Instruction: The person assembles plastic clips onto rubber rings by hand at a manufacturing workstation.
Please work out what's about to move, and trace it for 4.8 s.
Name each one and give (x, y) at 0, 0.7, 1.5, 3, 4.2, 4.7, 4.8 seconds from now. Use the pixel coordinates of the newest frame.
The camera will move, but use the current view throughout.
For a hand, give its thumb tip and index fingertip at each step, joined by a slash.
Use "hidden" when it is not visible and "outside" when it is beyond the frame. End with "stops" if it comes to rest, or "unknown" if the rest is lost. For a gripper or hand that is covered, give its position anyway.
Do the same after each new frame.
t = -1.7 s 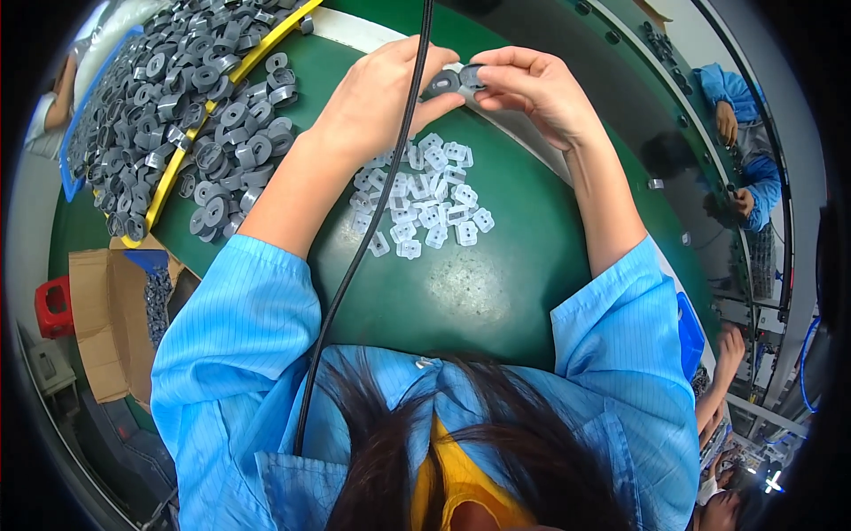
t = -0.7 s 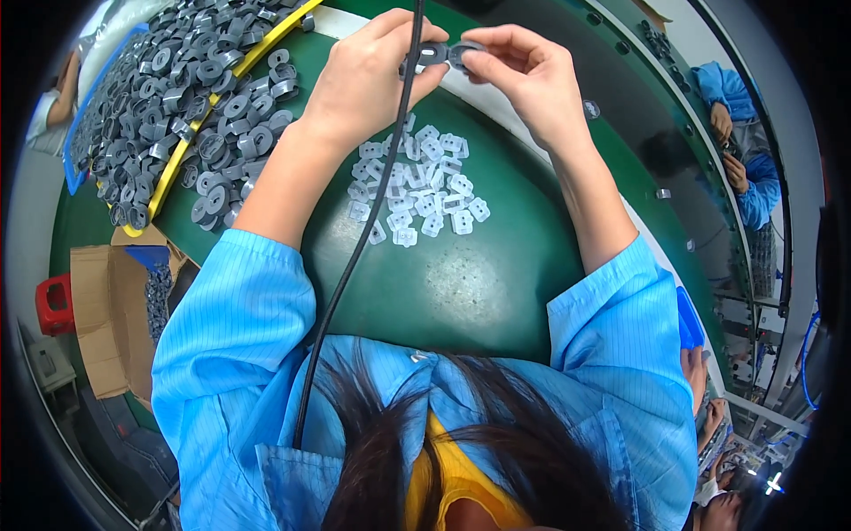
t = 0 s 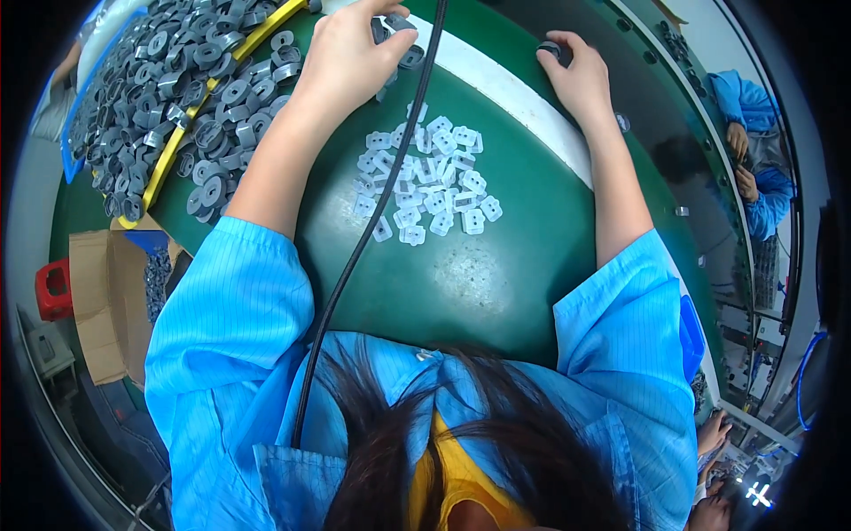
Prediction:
grey rubber ring: (553, 53) hidden hidden (633, 126) stops
grey rubber ring: (396, 24) (453, 35) (471, 52) hidden hidden hidden hidden
grey rubber ring: hidden hidden hidden (377, 28) (470, 63) (476, 48) (472, 45)
left hand: (405, 40)/(396, 6) (450, 58)/outside (466, 68)/(468, 28) (410, 47)/(398, 19) (456, 58)/(452, 55) (468, 65)/(474, 30) (470, 65)/(467, 31)
right hand: (541, 49)/(541, 38) (480, 40)/(469, 31) (475, 57)/(482, 51) (481, 73)/(493, 69) (476, 60)/(471, 55) (486, 39)/(476, 33) (482, 40)/(482, 37)

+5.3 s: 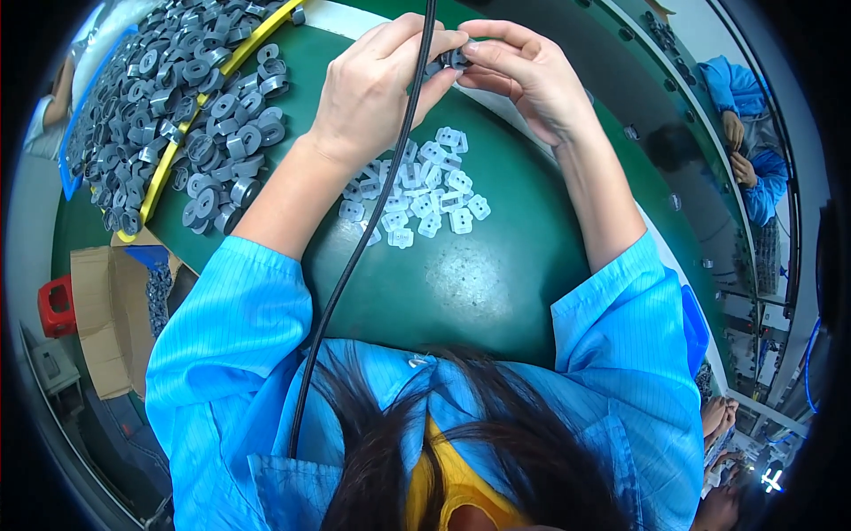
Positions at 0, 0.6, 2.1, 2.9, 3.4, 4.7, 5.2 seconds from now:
grey rubber ring: (455, 58) (461, 51) hidden (565, 63) stops
grey rubber ring: hidden hidden (442, 60) (448, 57) (456, 68) (594, 109) (594, 109)
grey rubber ring: hidden hidden hidden hidden hidden (398, 55) (433, 62)
translucent plastic clip: hidden hidden (456, 117) (456, 117) (456, 117) hidden (440, 59)
left hand: (451, 71)/(459, 36) (465, 80)/(454, 41) (465, 80)/(441, 50) (425, 27)/(452, 47) (456, 49)/(455, 51) (416, 52)/(418, 37) (452, 76)/(432, 44)
right hand: (470, 43)/(462, 42) (457, 58)/(468, 38) (455, 51)/(454, 49) (446, 52)/(446, 45) (464, 56)/(453, 53) (445, 115)/(474, 103) (446, 63)/(452, 56)

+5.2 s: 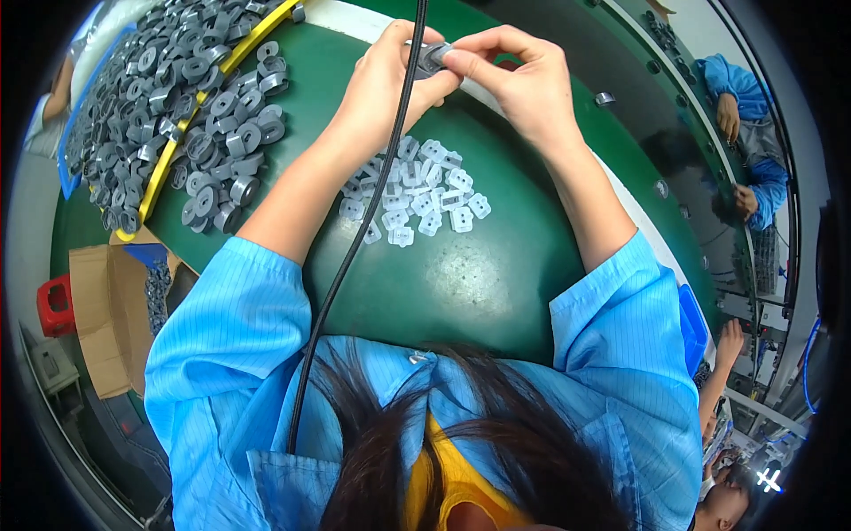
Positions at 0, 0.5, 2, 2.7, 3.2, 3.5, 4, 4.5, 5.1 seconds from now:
grey rubber ring: (433, 58) (438, 57) (448, 70) (515, 49) (587, 94) stops
grey rubber ring: hidden hidden hidden (365, 43) (423, 55) (440, 58) (457, 66) (462, 65) (507, 49)
translucent plastic clip: hidden hidden hidden hidden (451, 130) (444, 56) hidden hidden hidden
left hand: (452, 73)/(432, 41) (461, 70)/(433, 44) (461, 90)/(451, 50) (391, 53)/(376, 22) (432, 69)/(430, 32) (447, 75)/(443, 37) (462, 86)/(460, 49) (465, 91)/(470, 50) (404, 39)/(403, 43)
right hand: (446, 60)/(452, 53) (447, 54)/(457, 51) (458, 68)/(453, 63) (516, 46)/(524, 32) (450, 124)/(454, 117) (454, 62)/(460, 57) (462, 61)/(454, 55) (466, 68)/(462, 54) (479, 136)/(472, 126)

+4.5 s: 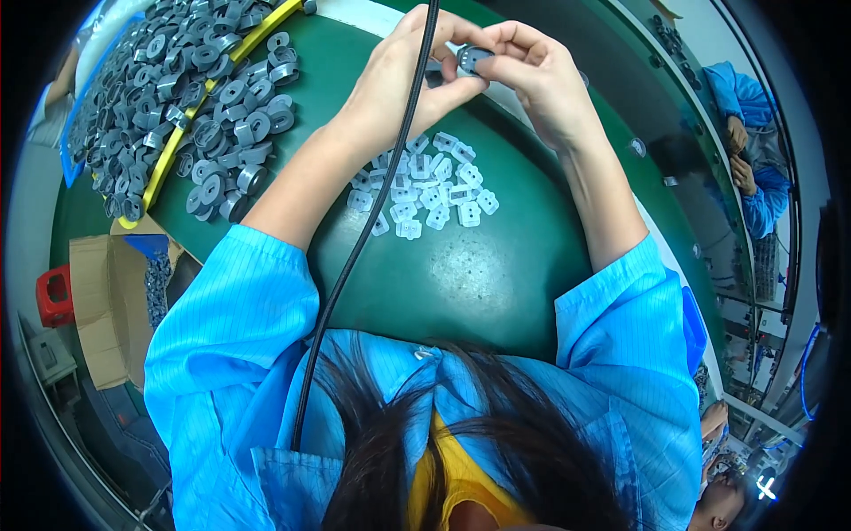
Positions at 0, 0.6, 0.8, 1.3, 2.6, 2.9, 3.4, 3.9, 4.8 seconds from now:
grey rubber ring: (473, 61) (518, 47) stops
grey rubber ring: hidden (402, 63) (397, 50) (437, 67) (472, 73) (471, 70) (470, 79) (531, 48) hidden
translucent plastic clip: hidden (460, 152) (457, 142) (450, 61) (471, 73) (470, 70) (466, 79) hidden hidden
translucent plastic clip: hidden hidden hidden hidden hidden hidden hidden (418, 110) (426, 77)
left hand: (475, 88)/(482, 47) (416, 34)/(414, 37) (422, 65)/(425, 38) (459, 86)/(462, 15) (468, 93)/(475, 55) (470, 90)/(475, 52) (458, 95)/(485, 59) (426, 57)/(429, 26) (429, 65)/(423, 34)
right hand: (477, 65)/(474, 51) (488, 133)/(481, 122) (465, 149)/(458, 133) (464, 56)/(463, 55) (478, 73)/(474, 62) (472, 70)/(472, 63) (472, 88)/(466, 66) (522, 46)/(524, 34) (434, 82)/(426, 80)

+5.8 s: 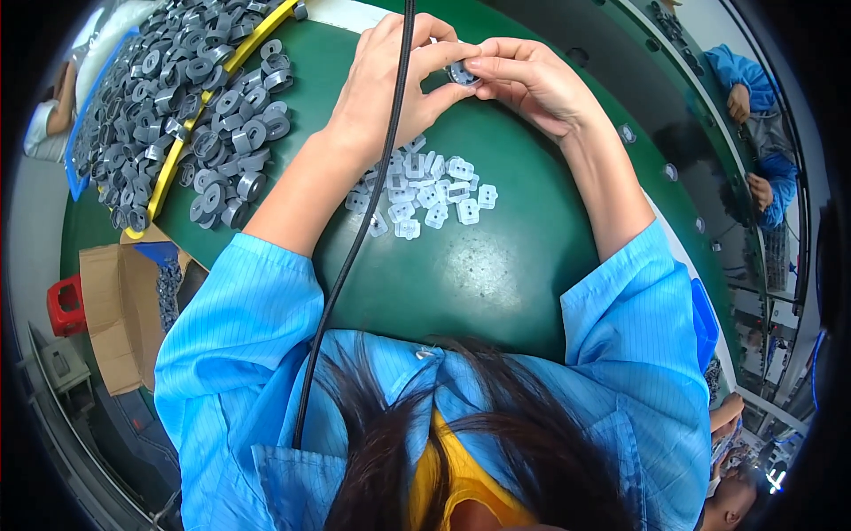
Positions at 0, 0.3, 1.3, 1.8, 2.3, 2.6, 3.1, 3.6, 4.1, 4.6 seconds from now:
grey rubber ring: (463, 72) (448, 58) (481, 79) (469, 64) (496, 72) (521, 28) stops
handful of grey rubber rings: hidden hidden hidden hidden hidden hidden (317, 118) (393, 25) (335, 54) (387, 44)
translucent plastic clip: hidden hidden hidden hidden hidden hidden hidden hidden (435, 71) (445, 45)
left hand: (463, 86)/(472, 48) (454, 75)/(451, 43) (475, 94)/(480, 60) (469, 93)/(484, 52) (492, 95)/(505, 37) (325, 195)/(299, 133) (339, 136)/(328, 85) outside (319, 24)/(343, 19) (415, 57)/(412, 33)
right hand: (470, 60)/(465, 65) (454, 57)/(467, 46) (479, 69)/(474, 67) (486, 63)/(469, 52) (493, 65)/(468, 46) (513, 72)/(520, 49) (449, 93)/(451, 63) (470, 155)/(464, 125) (435, 70)/(434, 57) (447, 38)/(434, 36)

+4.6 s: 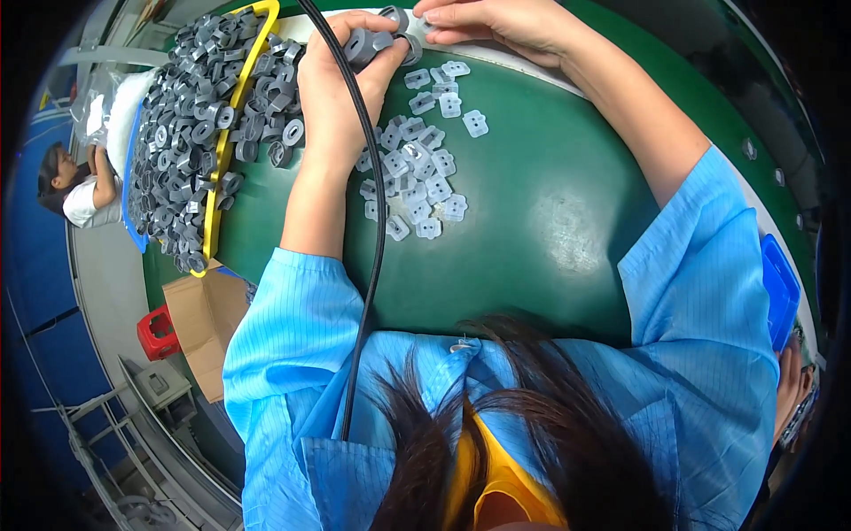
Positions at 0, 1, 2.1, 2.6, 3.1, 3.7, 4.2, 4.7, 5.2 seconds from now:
grey rubber ring: (392, 20) (381, 8) (408, 26) (415, 14) (388, 34) hidden hidden hidden hidden
grey rubber ring: hidden hidden hidden (373, 12) (343, 32) (375, 35) (404, 39) stops
handful of grey rubber rings: (364, 46) (337, 51) (338, 51) (361, 62) (335, 65) (344, 65) (378, 65) stops
translucent plastic clip: (427, 24) outside hidden hidden hidden hidden hidden hidden hidden
left hand: (398, 48)/(384, 26) (374, 36)/(367, 20) (378, 35)/(384, 19) (354, 23)/(368, 15) (322, 26)/(346, 15) (399, 45)/(379, 19) (432, 51)/(395, 24) (427, 45)/(399, 19) (432, 44)/(396, 16)
right hand: (424, 16)/(413, 18) outside (402, 17)/(397, 8) (417, 12)/(407, 2) (402, 22)/(370, 8) (459, 42)/(442, 28) (434, 40)/(450, 39) (413, 34)/(428, 36) (402, 33)/(420, 36)

